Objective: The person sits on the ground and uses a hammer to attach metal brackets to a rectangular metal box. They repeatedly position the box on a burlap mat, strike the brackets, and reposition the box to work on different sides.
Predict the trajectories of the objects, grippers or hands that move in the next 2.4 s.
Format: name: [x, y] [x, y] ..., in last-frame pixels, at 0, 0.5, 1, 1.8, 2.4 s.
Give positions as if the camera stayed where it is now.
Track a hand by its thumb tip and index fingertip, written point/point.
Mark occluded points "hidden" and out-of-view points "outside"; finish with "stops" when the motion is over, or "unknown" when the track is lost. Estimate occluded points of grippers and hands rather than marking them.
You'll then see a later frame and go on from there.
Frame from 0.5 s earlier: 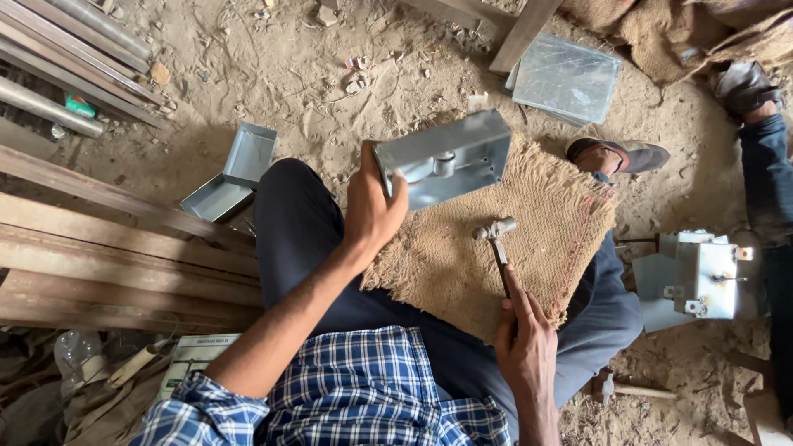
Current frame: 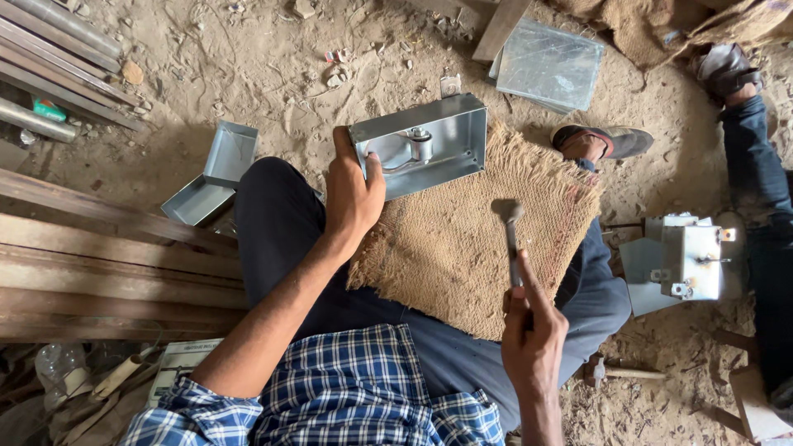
rectangular metal box with brackets: [419, 146] [419, 146] [421, 147] [438, 168] [473, 222]
ball-peen hammer with metal shaft: [513, 251] [502, 241] [591, 255] [530, 265] [609, 290]
left hand: [371, 154]/[357, 135] [369, 152]/[356, 133] [373, 154]/[361, 135] [400, 198]/[390, 173] [445, 278]/[448, 258]
right hand: [523, 295]/[528, 255] [512, 283]/[508, 248] [553, 292]/[583, 263] [520, 300]/[544, 270] [593, 323]/[615, 297]

